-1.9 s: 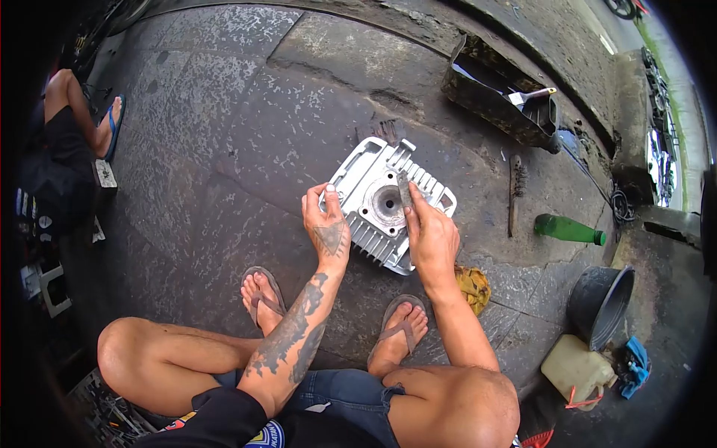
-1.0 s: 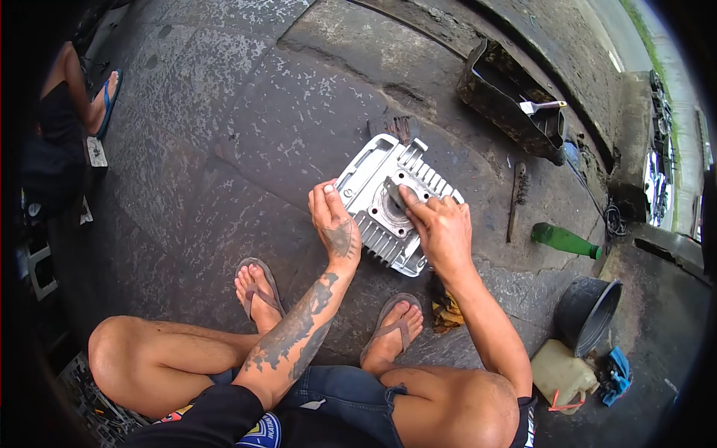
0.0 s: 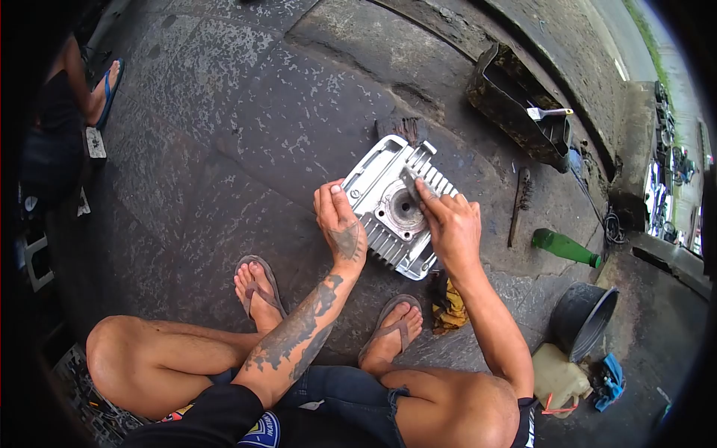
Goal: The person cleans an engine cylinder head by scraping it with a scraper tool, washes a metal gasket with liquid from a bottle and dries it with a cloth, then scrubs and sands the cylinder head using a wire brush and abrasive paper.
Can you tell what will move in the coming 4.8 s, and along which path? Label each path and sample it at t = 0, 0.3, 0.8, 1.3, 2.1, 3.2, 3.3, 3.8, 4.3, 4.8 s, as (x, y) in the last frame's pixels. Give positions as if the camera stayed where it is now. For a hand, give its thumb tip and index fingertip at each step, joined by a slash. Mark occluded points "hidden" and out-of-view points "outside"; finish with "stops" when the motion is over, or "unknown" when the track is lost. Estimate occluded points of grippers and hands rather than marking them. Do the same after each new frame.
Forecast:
silver finned cylinder head: (403, 206) (412, 201) (420, 203) stops
flat metal scraper blade: (411, 185) (430, 189) (443, 203) (446, 218) (444, 198) (445, 189) (439, 201) (438, 203) (447, 207) (439, 210)
left hand: (335, 186)/(344, 184) (358, 156)/(362, 160) (405, 134)/(399, 139) (404, 132)/(397, 140) stops
right hand: (426, 210)/(419, 185) (452, 211)/(438, 184) (466, 226)/(456, 198) (457, 239)/(457, 215) (457, 224)/(454, 200) (454, 215)/(454, 192) (454, 220)/(451, 197) (451, 226)/(449, 203) (454, 230)/(459, 207) (443, 235)/(448, 211)

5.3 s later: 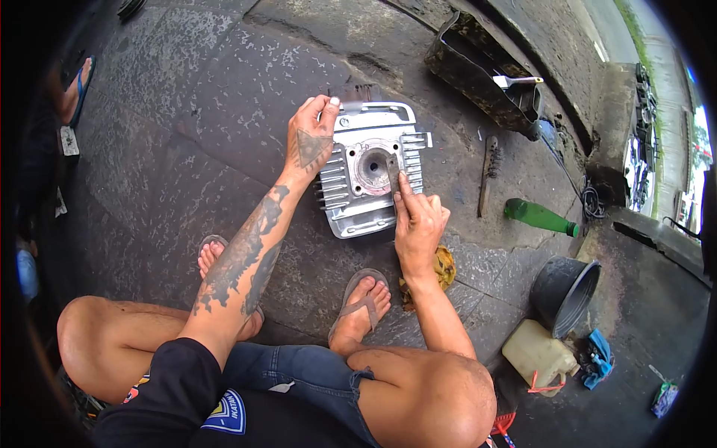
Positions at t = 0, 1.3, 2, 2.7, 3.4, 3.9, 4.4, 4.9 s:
flat metal scraper blade: (393, 174) (401, 169) (444, 244) stops
wooden wire brush: (487, 176) (487, 176) (487, 175) (412, 142) (411, 126) (401, 208) (383, 130) (375, 190)
left hand: (335, 98)/(332, 107) (322, 101)/(323, 112) (344, 106)/(331, 111) (351, 108)/(348, 110) (352, 116)/(352, 111) (349, 117)/(346, 112) (327, 99)/(346, 116) (318, 99)/(340, 117)
right hand: (397, 197)/(403, 172) (405, 191)/(411, 168) (480, 198)/(495, 189) (414, 180)/(428, 148) (411, 165)/(424, 130) (402, 242)/(413, 209) (388, 167)/(393, 132) (379, 234)/(386, 199)

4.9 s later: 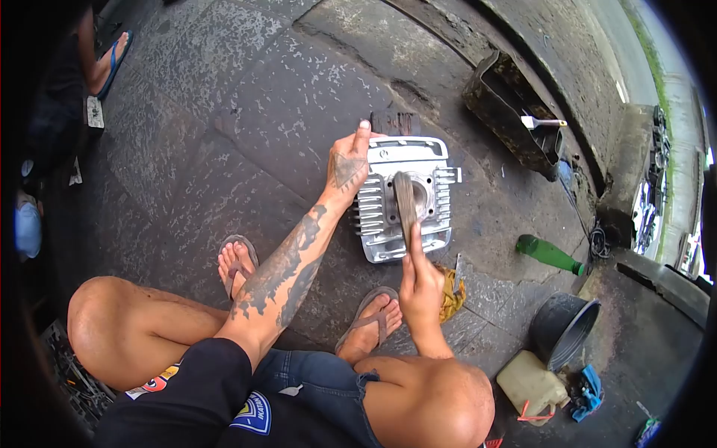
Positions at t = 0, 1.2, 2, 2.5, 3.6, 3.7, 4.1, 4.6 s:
wooden wire brush: (409, 216) (434, 187) (457, 201) (423, 224) (460, 172) (387, 195) (448, 179) (447, 206)
right hand: (407, 257)/(420, 226) (421, 253)/(434, 221) (440, 236)/(458, 206) (416, 253)/(429, 222) (432, 211)/(446, 177) (410, 223)/(421, 189) (438, 211)/(452, 180) (432, 241)/(446, 210)

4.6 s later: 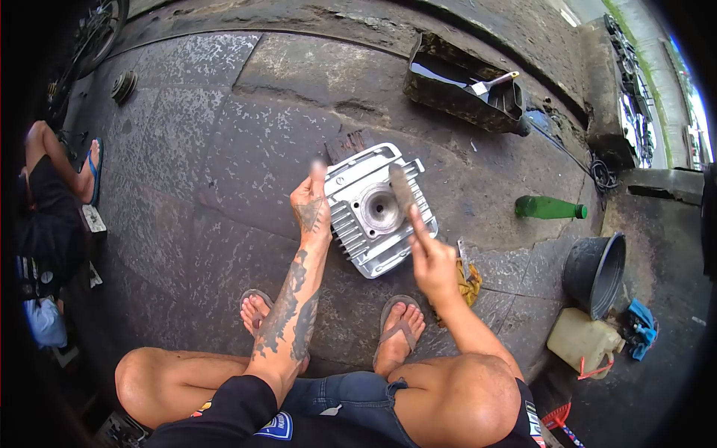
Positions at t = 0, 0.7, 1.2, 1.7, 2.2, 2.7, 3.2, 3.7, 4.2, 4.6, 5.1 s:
wooden wire brush: (409, 205) (426, 197) (425, 190) (425, 178) (398, 227) (393, 164) (404, 237) (489, 177) (471, 221) stops
left hand: (318, 166)/(334, 172) (315, 163)/(328, 169) (313, 166)/(328, 172) (311, 165)/(331, 170) (315, 155)/(328, 163) (320, 161)/(333, 171) (317, 161)/(328, 170) (325, 161)/(319, 153) (362, 170)/(348, 152) (353, 180)/(329, 156) (328, 185)/(304, 169)
right hand: (414, 241)/(415, 208) (427, 230)/(440, 200) (429, 223)/(437, 193) (413, 224)/(417, 191) (409, 261)/(407, 228) (407, 202)/(402, 172) (413, 270)/(412, 238) (487, 207)/(511, 181) (502, 154)/(507, 138) (483, 77)/(479, 76) (476, 82)/(473, 81)

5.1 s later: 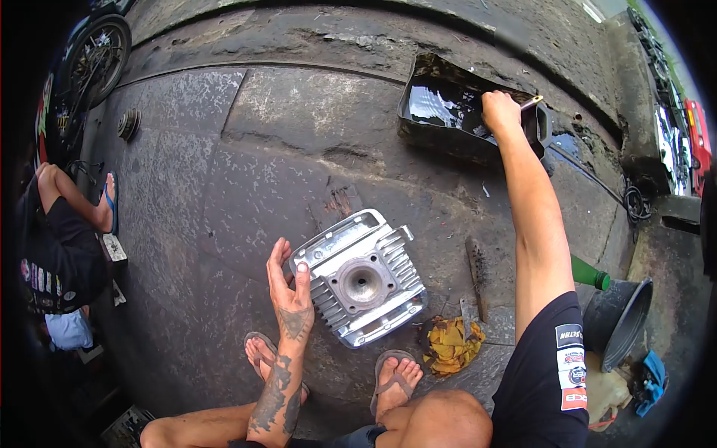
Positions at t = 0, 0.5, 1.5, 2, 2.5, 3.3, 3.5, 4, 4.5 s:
folded dark red abrasive paper: hidden (485, 83) (456, 168) (396, 285) (376, 246) (387, 273) (389, 273) (380, 253) (369, 261)
left hand: (303, 264)/(282, 241) (422, 145)/(409, 118) (450, 179)/(430, 148) (345, 240)/(337, 219) (344, 238)/(334, 232) (343, 231)/(334, 223) (342, 232)/(333, 224) (343, 232)/(334, 223) (327, 233)/(335, 226)
right hand: (491, 108)/(489, 105) (492, 89)/(496, 79) (477, 190)/(477, 173) (398, 326)/(393, 297) (375, 290)/(379, 261) (384, 302)/(382, 277) (388, 306)/(386, 280) (366, 282)/(369, 253) (358, 293)/(356, 263)

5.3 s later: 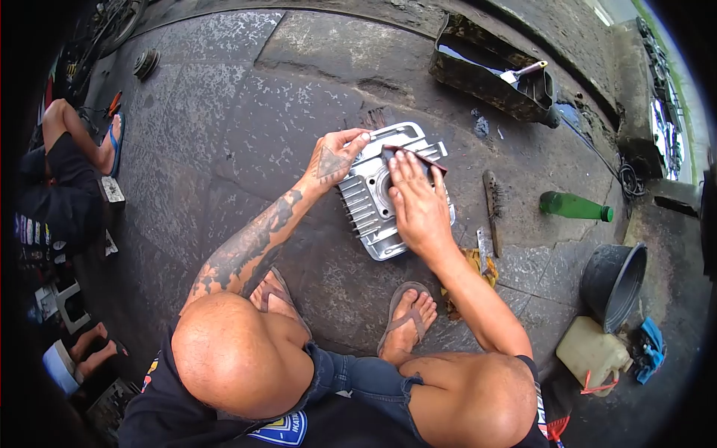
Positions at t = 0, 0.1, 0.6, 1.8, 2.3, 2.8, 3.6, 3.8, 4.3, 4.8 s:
folded dark red abrasive paper: (413, 159) (396, 172) (393, 167) (400, 205) (393, 184) (395, 176) (401, 205) (386, 170) (418, 205) (426, 195)
right hand: (388, 199)/(386, 171) (384, 204)/(380, 175) (382, 200)/(380, 172) (388, 242)/(383, 212) (380, 223)/(376, 193) (378, 211)/(378, 181) (389, 242)/(386, 213) (376, 206)/(371, 178) (400, 240)/(402, 211) (403, 235)/(403, 207)

